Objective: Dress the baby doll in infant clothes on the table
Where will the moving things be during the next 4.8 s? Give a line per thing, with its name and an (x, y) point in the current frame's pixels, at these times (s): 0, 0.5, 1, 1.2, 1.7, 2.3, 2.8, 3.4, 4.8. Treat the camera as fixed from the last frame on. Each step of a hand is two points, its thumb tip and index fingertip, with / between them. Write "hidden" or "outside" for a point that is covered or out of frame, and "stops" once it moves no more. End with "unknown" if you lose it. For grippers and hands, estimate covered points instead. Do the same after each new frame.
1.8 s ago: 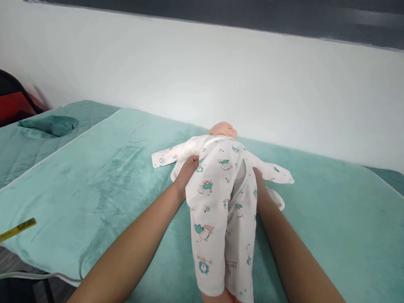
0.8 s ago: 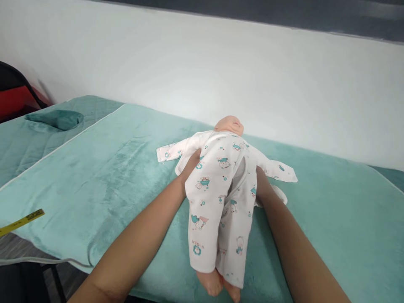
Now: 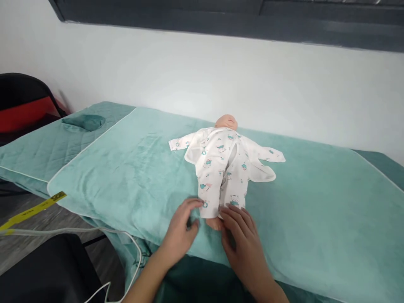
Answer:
white printed baby pants: (223, 175) (226, 182) (230, 188) (230, 187) (232, 193) (235, 195) (236, 190) (228, 185) (230, 184)
left hand: (196, 220)/(204, 205) (211, 226)/(214, 212) (208, 225)/(208, 219) (208, 226)/(207, 218) (207, 233)/(209, 222) (226, 236)/(230, 239) (215, 230)/(222, 229) (208, 166)/(211, 163) (211, 170)/(213, 164)
right hand: (226, 231)/(218, 216) (220, 215)/(216, 219) (217, 220)/(212, 222) (219, 222)/(215, 227) (233, 235)/(232, 224) (246, 252)/(242, 252) (250, 230)/(245, 228) (243, 182)/(243, 182) unknown

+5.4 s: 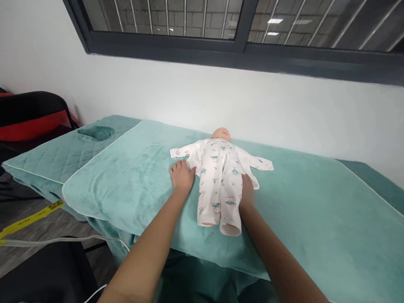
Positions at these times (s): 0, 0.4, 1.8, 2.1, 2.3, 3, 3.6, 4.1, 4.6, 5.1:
white printed baby pants: (220, 189) (217, 198) stops
white printed baby shirt: (220, 153) (219, 156) (216, 158) (215, 159) (214, 158) (217, 163) (218, 159) stops
left hand: (192, 168)/(186, 164) (177, 165)/(178, 158) (180, 165)/(180, 161) (180, 164)/(179, 160) (181, 164)/(180, 160) (205, 162)/(212, 162) (208, 150)/(212, 148) (220, 140)/(222, 143) (221, 134)/(223, 136) (223, 137)/(225, 137)
right hand: (233, 183)/(228, 178) (237, 193)/(231, 193) (216, 150)/(216, 151) (207, 146)/(212, 145) (208, 146)/(212, 145) (210, 138)/(210, 141) (226, 143)/(221, 136) (223, 142)/(227, 145) (229, 137)/(228, 139) (227, 137)/(226, 138)

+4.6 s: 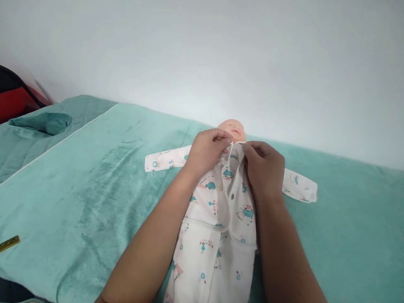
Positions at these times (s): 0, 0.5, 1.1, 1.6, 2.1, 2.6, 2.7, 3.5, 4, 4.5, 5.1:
left hand: (231, 142)/(232, 145) (233, 146)/(236, 146) (232, 145)/(234, 143) (234, 147)/(234, 143) (234, 143)/(234, 141) (230, 146)/(230, 135) (231, 147)/(230, 135) (229, 151)/(232, 146) (236, 150)/(233, 150) (232, 147)/(229, 150) (237, 149)/(231, 157)
right hand: (245, 147)/(242, 150) (240, 147)/(238, 147) (239, 148)/(238, 148) (238, 147)/(237, 147) (234, 151)/(230, 150) (234, 153)/(234, 150) (233, 154)/(236, 149) (235, 153)/(243, 155) (237, 153)/(244, 155) (236, 152)/(244, 155) (244, 148)/(253, 165)

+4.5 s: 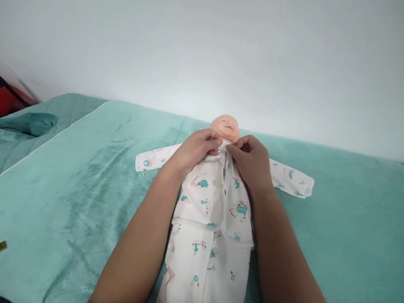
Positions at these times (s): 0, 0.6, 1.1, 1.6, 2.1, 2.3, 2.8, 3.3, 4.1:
left hand: (224, 143)/(221, 145) (228, 144)/(222, 153) (215, 141)/(229, 143) (213, 142)/(224, 144) (214, 141)/(226, 148) (213, 141)/(223, 148) (207, 140)/(219, 145) (209, 139)/(224, 141) (211, 141)/(226, 149)
right hand: (229, 148)/(237, 150) (236, 143)/(246, 161) (237, 149)/(228, 152) (234, 150)/(224, 150) (234, 149)/(226, 154) (234, 149)/(225, 152) (232, 150)/(225, 150) (232, 148)/(225, 155) (233, 148)/(226, 156)

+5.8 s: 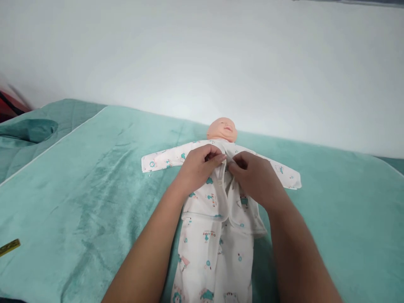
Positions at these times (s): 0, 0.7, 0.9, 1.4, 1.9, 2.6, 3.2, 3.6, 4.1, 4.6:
left hand: (225, 156)/(221, 163) (224, 158)/(221, 163) (228, 156)/(223, 160) (228, 156)/(228, 160) (228, 160)/(224, 163) (224, 163)/(218, 159) (225, 163)/(215, 159) (225, 159)/(223, 158) (224, 185)/(222, 186) (225, 184)/(222, 186)
right hand: (232, 165)/(237, 173) (231, 157)/(234, 167) (232, 156)/(233, 166) (232, 156)/(233, 169) (231, 162)/(230, 160) (227, 167)/(228, 160) (227, 167)/(227, 158) (231, 164)/(231, 158) (221, 196)/(237, 200) (229, 183)/(240, 193)

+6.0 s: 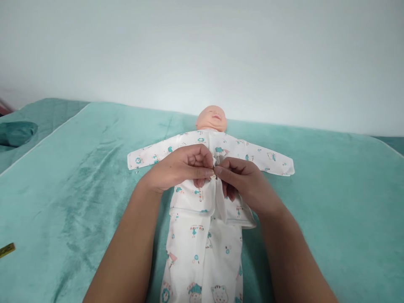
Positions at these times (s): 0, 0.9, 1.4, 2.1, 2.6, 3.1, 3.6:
white printed baby shirt: (211, 173) (212, 173) (211, 172) (210, 172) (210, 172) (208, 179) (205, 183)
left hand: (215, 173)/(211, 169) (215, 176)/(211, 169) (211, 178)/(210, 171) (210, 172)/(205, 166) (212, 169)/(209, 167) (184, 163)/(187, 159) (167, 208)/(176, 194)
right hand: (214, 169)/(224, 183) (212, 185)/(220, 178) (212, 184)/(220, 179) (215, 173)/(220, 173) (216, 172)/(217, 171) (228, 168)/(226, 155) (223, 245)/(233, 204)

